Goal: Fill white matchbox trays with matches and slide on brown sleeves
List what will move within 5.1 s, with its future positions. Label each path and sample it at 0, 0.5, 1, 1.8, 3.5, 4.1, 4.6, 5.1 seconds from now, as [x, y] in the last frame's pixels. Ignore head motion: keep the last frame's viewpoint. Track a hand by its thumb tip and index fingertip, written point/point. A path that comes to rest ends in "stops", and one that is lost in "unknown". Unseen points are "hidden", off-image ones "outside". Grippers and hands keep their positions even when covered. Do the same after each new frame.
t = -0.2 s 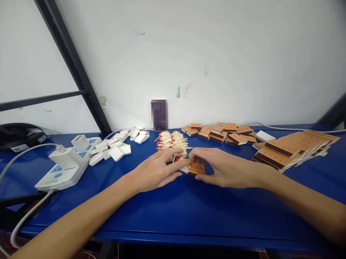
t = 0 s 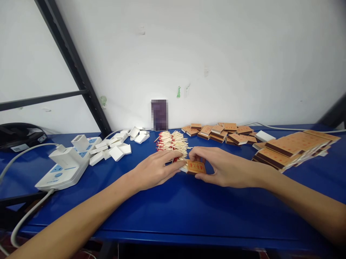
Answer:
brown matchbox sleeve: [196, 167] [194, 168] [191, 170] [189, 165] [274, 150] stops
left hand: [180, 170]/[186, 163] [180, 173]/[185, 166] [184, 167]/[188, 147] [185, 162]/[183, 160] unknown
right hand: [197, 175]/[194, 167] [194, 176]/[193, 167] [192, 178]/[174, 163] [190, 174]/[178, 155] [265, 153]/[266, 144] unknown

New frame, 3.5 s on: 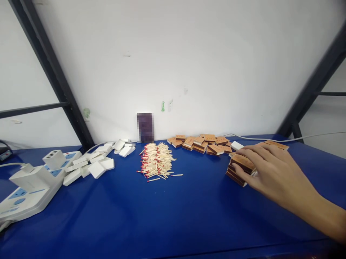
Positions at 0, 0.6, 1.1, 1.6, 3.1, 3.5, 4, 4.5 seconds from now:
white matchbox tray: [108, 164] [108, 164] [108, 164] [112, 163] [161, 233] [163, 232] [165, 247] [161, 218]
brown matchbox sleeve: hidden hidden [201, 154] hidden [193, 173] stops
red-tipped match: [177, 175] [177, 175] [177, 175] [177, 175] [167, 191] [168, 190] [168, 182] [163, 215]

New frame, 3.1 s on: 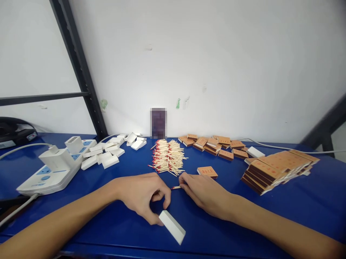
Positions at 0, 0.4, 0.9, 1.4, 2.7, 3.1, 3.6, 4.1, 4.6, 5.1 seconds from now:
white matchbox tray: [172, 227] [174, 226] [176, 241] [172, 212] [178, 207] stops
red-tipped match: [177, 187] [178, 187] [179, 178] [176, 209] [177, 209] [177, 209] [177, 209] [177, 209] hidden hidden
red-tipped match: hidden hidden hidden hidden hidden hidden [169, 185] [179, 203] [179, 203] hidden
red-tipped match: hidden hidden hidden hidden hidden hidden [171, 175] [177, 179] [176, 182] hidden
left hand: [156, 225]/[164, 213] [162, 201]/[165, 205] [155, 241]/[179, 217] [173, 204]/[175, 202] [159, 170]/[155, 169] [159, 172]/[158, 174] [161, 184]/[159, 186] [170, 189]/[169, 193] [156, 168]/[155, 170] [160, 172]/[158, 172]
right hand: [182, 184]/[182, 188] [181, 187]/[181, 188] [185, 178]/[185, 181] [182, 205]/[182, 209] [185, 220]/[177, 205] [184, 196]/[179, 191] [177, 178]/[176, 181] [182, 179]/[183, 182] [184, 182]/[184, 187] [182, 215]/[179, 206]

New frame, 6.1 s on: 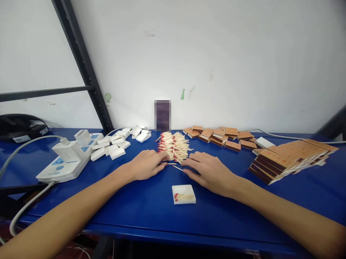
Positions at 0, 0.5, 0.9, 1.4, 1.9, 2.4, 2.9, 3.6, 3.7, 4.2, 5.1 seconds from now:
red-tipped match: [172, 164] [172, 164] [170, 167] [163, 175] [165, 178] [185, 193] hidden hidden hidden hidden hidden
left hand: [166, 163]/[165, 162] [166, 163]/[166, 161] [167, 164]/[166, 166] [155, 178]/[157, 177] [157, 182]/[158, 181] [183, 196]/[184, 191] [160, 173]/[152, 169] [152, 170]/[149, 171] [152, 169]/[150, 171] [147, 172]/[144, 174] [163, 161]/[148, 162]
right hand: [184, 170]/[182, 168] [188, 171]/[188, 175] [190, 170]/[192, 176] [189, 170]/[191, 176] [188, 170]/[191, 174] [188, 171]/[190, 173] [189, 169]/[192, 174] [196, 199]/[190, 191] [197, 196]/[190, 191] [190, 192]/[187, 190] [189, 210]/[184, 188]

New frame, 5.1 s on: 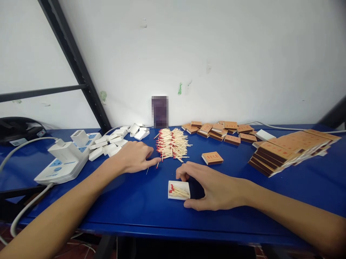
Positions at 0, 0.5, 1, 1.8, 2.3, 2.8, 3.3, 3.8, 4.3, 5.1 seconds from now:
red-tipped match: [158, 163] [158, 167] [177, 179] hidden hidden hidden hidden hidden hidden hidden
small bunch of matches: hidden hidden hidden hidden hidden hidden [184, 173] [184, 173] [177, 188] hidden
left hand: [161, 159]/[146, 160] [154, 170]/[151, 171] [169, 185]/[171, 184] [141, 183]/[124, 174] [113, 194]/[95, 205] [169, 161]/[172, 160] [171, 168]/[175, 166] [170, 168]/[172, 169] [162, 163]/[163, 164] [165, 157]/[167, 160]
right hand: [188, 206]/[182, 184] [185, 176]/[182, 171] [186, 170]/[181, 160] [189, 181]/[189, 183] [184, 161]/[184, 160] [184, 162]/[186, 164] [193, 171]/[192, 173] [188, 171]/[192, 176] [184, 183]/[187, 185] [179, 163]/[182, 168]

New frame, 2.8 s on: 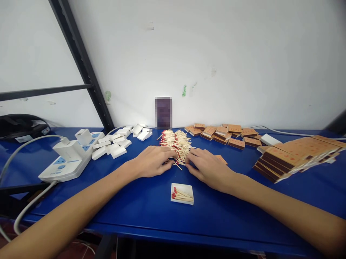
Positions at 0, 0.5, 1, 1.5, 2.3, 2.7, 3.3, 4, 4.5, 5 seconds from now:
small bunch of matches: hidden [187, 175] [187, 175] [181, 191] hidden hidden hidden hidden hidden hidden
red-tipped match: hidden hidden hidden hidden [177, 165] [174, 171] [181, 188] hidden hidden hidden
left hand: [172, 163]/[175, 162] [175, 170]/[178, 168] [174, 170]/[175, 172] [166, 164]/[166, 166] [169, 159]/[170, 162] [168, 150]/[173, 149] [166, 167]/[168, 165] [175, 170]/[174, 172] [168, 163]/[170, 164] [178, 169]/[176, 170]
right hand: [188, 164]/[189, 167] [197, 174]/[195, 176] [192, 174]/[196, 179] [188, 186]/[191, 189] [182, 166]/[185, 170] [179, 171]/[182, 175] [188, 185]/[190, 187] [181, 172]/[182, 175] [187, 186]/[189, 189] [181, 171]/[182, 174]

